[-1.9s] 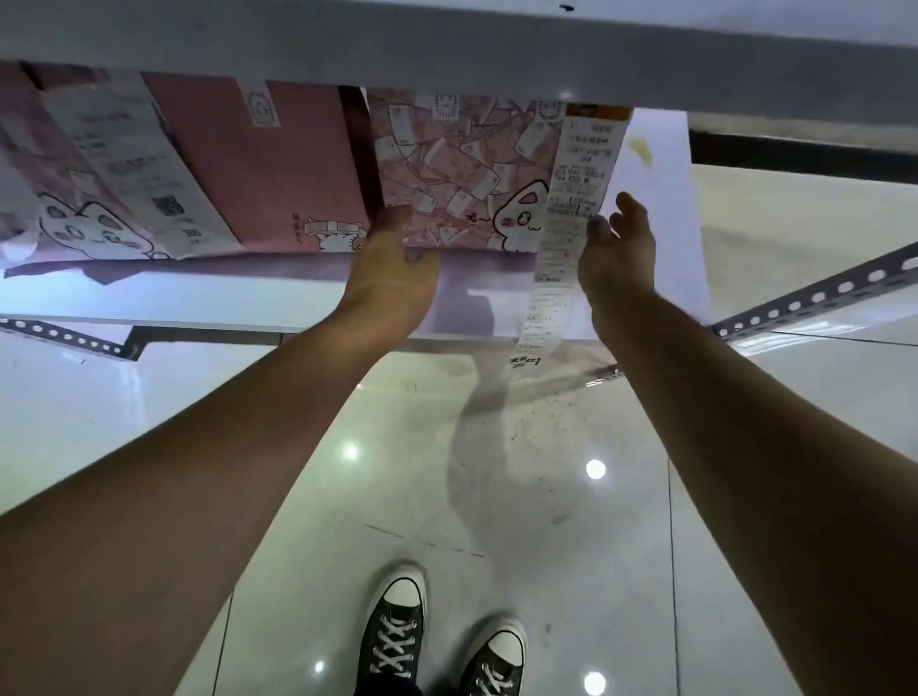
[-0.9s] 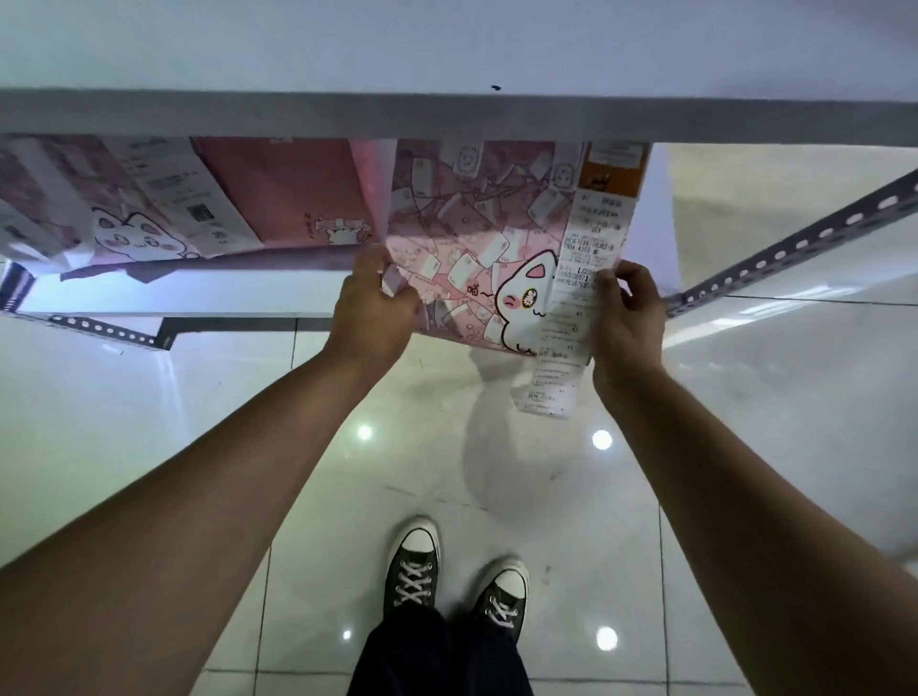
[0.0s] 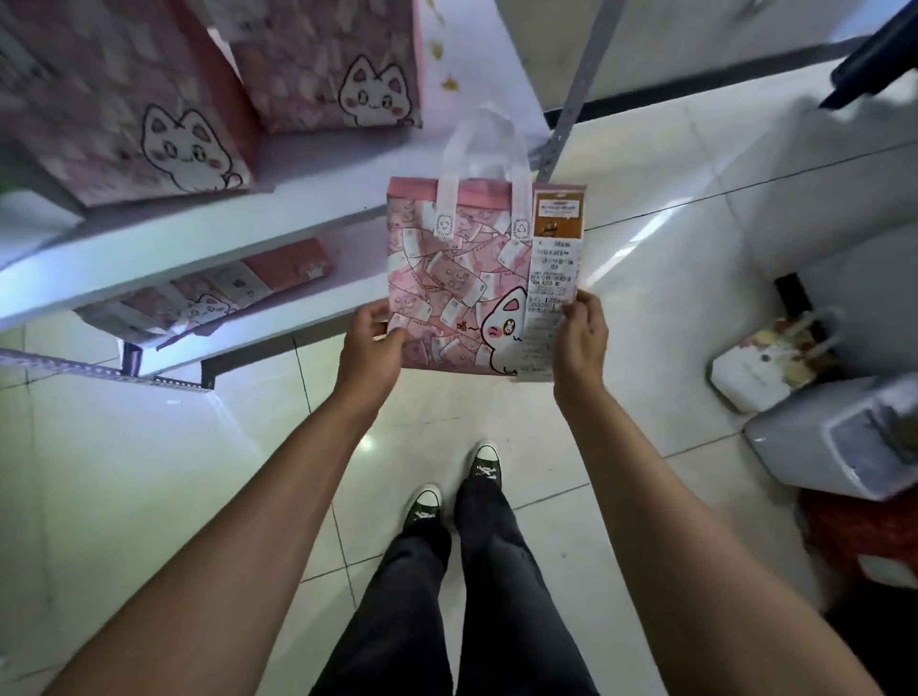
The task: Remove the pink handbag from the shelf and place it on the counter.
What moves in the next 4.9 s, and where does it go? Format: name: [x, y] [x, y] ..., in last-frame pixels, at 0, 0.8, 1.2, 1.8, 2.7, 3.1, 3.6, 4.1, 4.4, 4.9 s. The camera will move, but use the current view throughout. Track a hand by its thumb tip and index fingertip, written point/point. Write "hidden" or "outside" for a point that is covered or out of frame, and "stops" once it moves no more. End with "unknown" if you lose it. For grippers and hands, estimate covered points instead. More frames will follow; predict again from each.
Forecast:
pink cat-print handbag with long receipt: [483, 278] outside hidden hidden hidden outside outside outside stops
left hand: [409, 324]/[398, 306] outside outside outside outside outside outside outside outside outside
right hand: [582, 308]/[563, 300] outside unknown

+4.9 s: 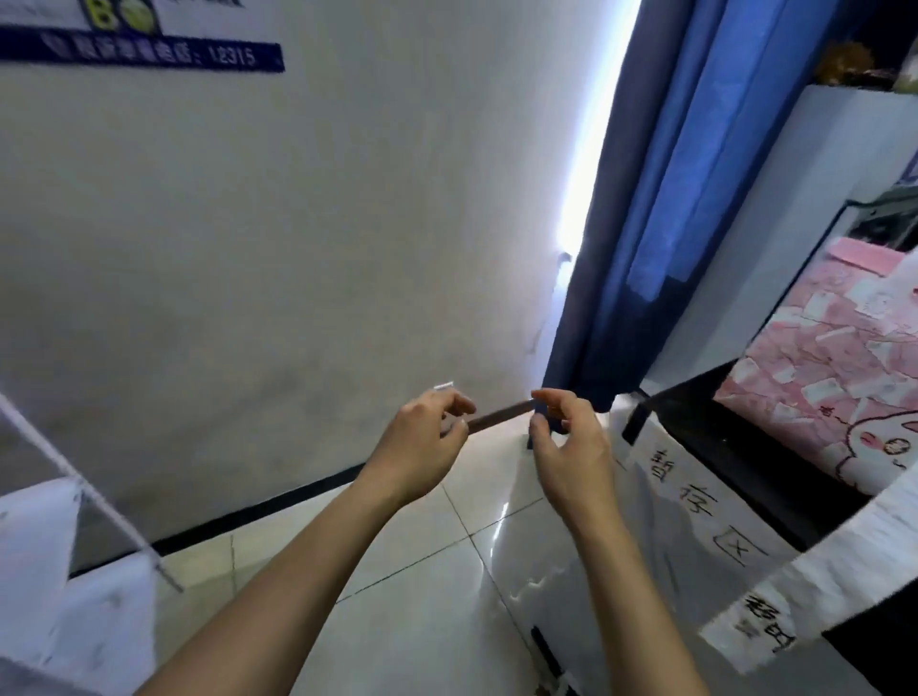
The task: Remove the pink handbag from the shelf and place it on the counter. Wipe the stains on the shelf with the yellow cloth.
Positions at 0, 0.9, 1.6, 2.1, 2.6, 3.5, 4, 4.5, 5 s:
left hand: [462, 417]/[477, 409] [93, 366]/[104, 353] outside outside outside outside outside outside outside
right hand: [536, 415]/[533, 392] [152, 336]/[138, 316] outside outside outside outside outside outside outside

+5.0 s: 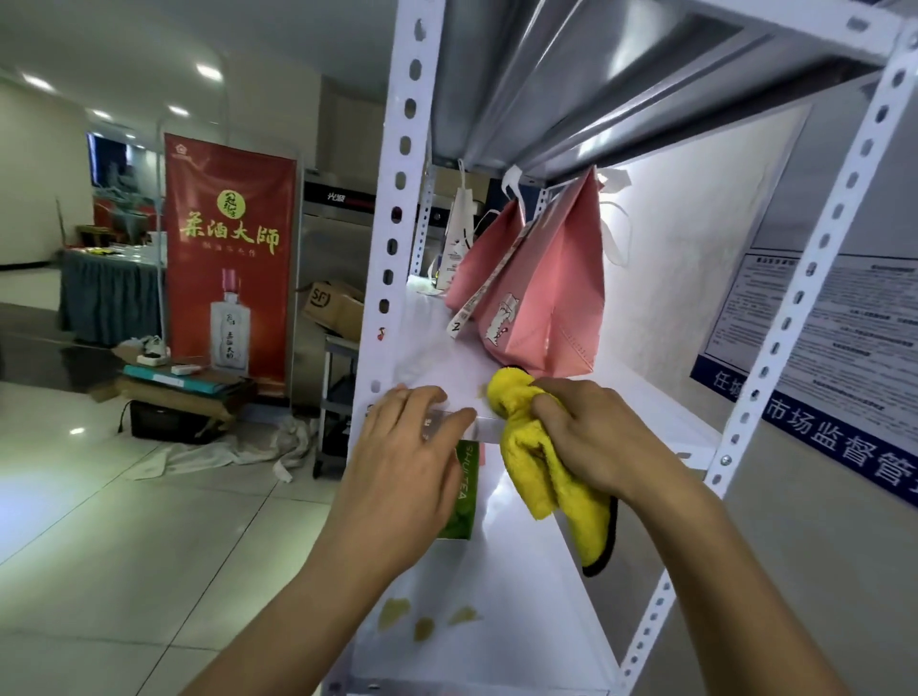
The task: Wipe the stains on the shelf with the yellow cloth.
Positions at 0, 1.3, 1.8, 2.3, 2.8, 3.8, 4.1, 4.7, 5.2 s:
yellow cloth with black trim: [548, 459] [616, 466] [594, 473] [643, 480] [513, 480] [638, 486] [632, 528] [505, 643] [396, 631]
left hand: [445, 450]/[461, 418] [442, 439]/[448, 415] [448, 449]/[454, 417] [441, 450]/[451, 412] [431, 449]/[448, 429] [445, 495]/[453, 428] [426, 567]/[437, 495] outside/[401, 666] outside/[385, 694]
right hand: [536, 394]/[524, 415] [599, 397]/[587, 410] [587, 401]/[576, 415] [631, 385]/[624, 409] [478, 384]/[477, 414] [670, 422]/[650, 435] [660, 520]/[647, 476] [499, 607]/[497, 586] [379, 612]/[370, 581]

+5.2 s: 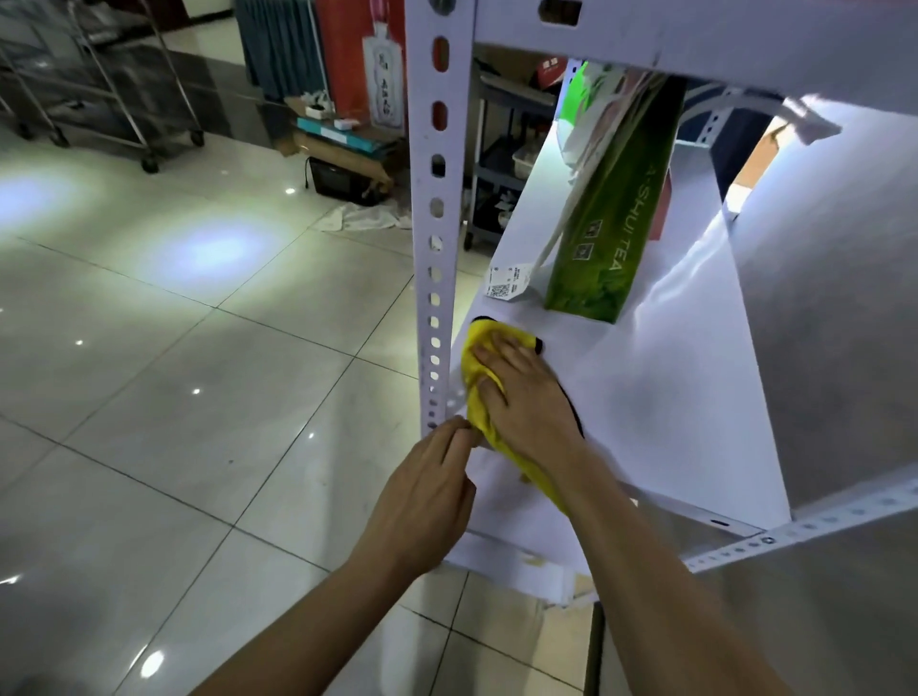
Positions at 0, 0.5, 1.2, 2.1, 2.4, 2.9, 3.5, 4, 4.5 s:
yellow cloth with black trim: [502, 395] [503, 395] [670, 442] [517, 404] [612, 428] [667, 463] [672, 469] [636, 568] [582, 551]
left hand: [447, 481]/[478, 449] [450, 482]/[467, 468] [481, 485]/[489, 443] [464, 474]/[479, 458] [479, 484]/[492, 448] [485, 495]/[496, 449] [482, 524]/[491, 452] [470, 597]/[486, 538] [469, 596]/[479, 546]
right hand: [485, 373]/[480, 340] [486, 374]/[478, 345] [664, 397]/[667, 370] [512, 374]/[504, 347] [607, 399]/[606, 373] [645, 423]/[670, 397] [684, 448]/[678, 442] [661, 572]/[652, 547] [609, 529]/[603, 519]

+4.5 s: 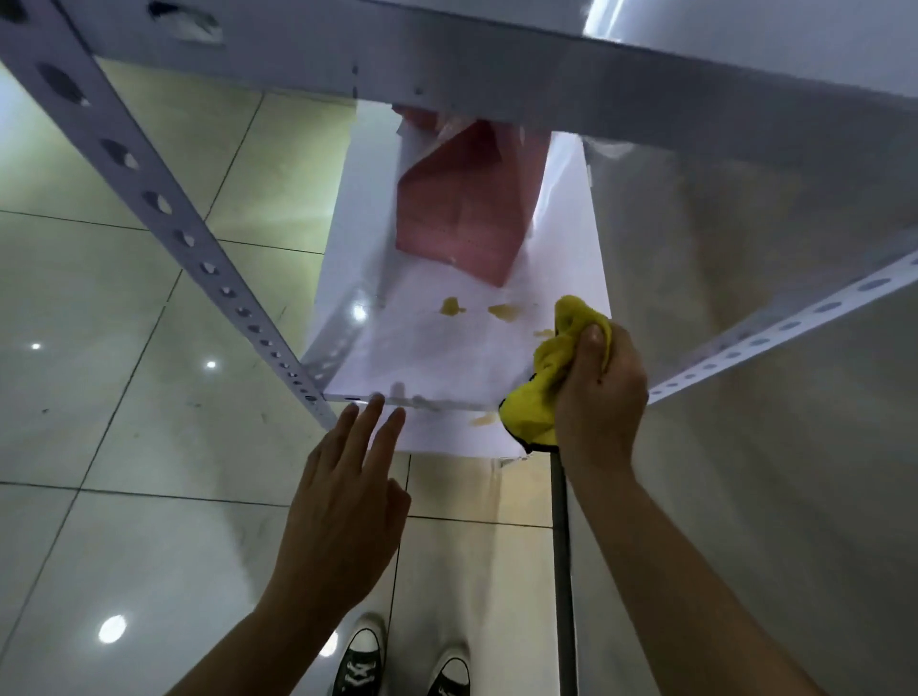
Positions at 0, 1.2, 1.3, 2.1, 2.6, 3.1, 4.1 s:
yellow cloth with black trim: [555, 376] [464, 357] [433, 334] [542, 337] [521, 359] [452, 342] [483, 437]
left hand: [390, 492]/[391, 415] [400, 444]/[395, 394] [394, 445]/[393, 396] [386, 454]/[391, 398] [379, 456]/[391, 398] [376, 461]/[384, 398] [396, 517]/[402, 477]
right hand: [596, 329]/[580, 320] [459, 360]/[440, 332] [428, 336]/[412, 309] [527, 313]/[537, 291] [507, 340]/[521, 314] [440, 348]/[436, 319] [504, 425]/[487, 407]

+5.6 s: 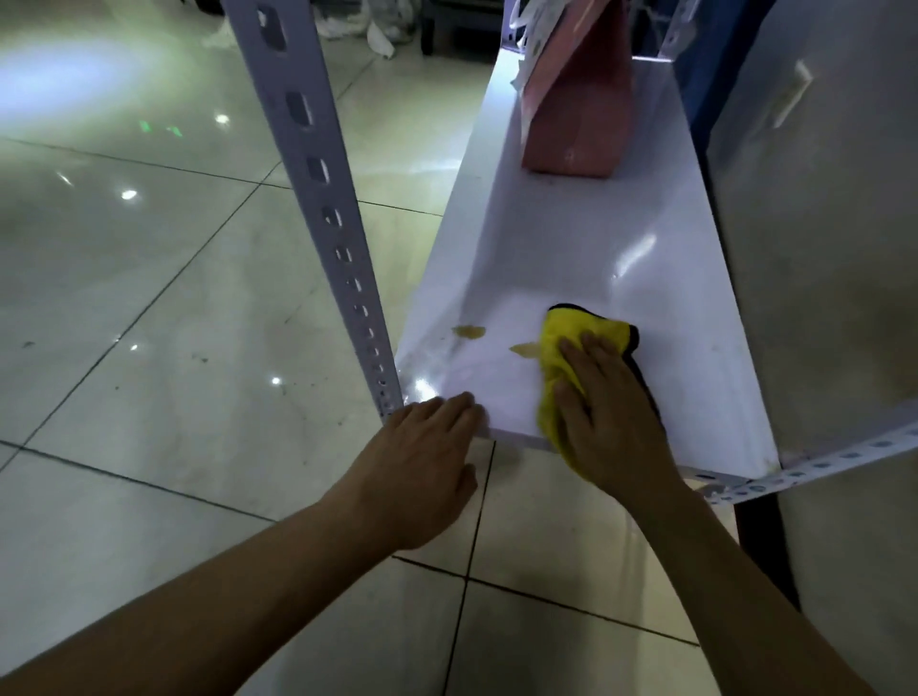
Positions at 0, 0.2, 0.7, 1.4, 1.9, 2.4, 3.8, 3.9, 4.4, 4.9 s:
yellow cloth with black trim: [585, 370] [529, 335] [458, 305] [703, 328] [681, 340] [577, 328] [611, 373] [608, 370] [607, 368] [600, 346]
left hand: [479, 465]/[483, 414] [477, 463]/[475, 426] [477, 447]/[475, 417] [501, 459]/[512, 410] [494, 444]/[505, 400] [469, 447]/[471, 420] [575, 403]/[588, 350] [575, 400]/[588, 344] [562, 405]/[580, 348] [563, 399]/[580, 361]
right hand: [560, 381]/[563, 344] [507, 320]/[509, 291] [438, 301]/[442, 269] [686, 307]/[706, 288] [666, 319]/[688, 298] [544, 328]/[551, 297] [650, 410]/[665, 436] [635, 416]/[657, 438] [656, 404]/[657, 393] [613, 329]/[654, 325]

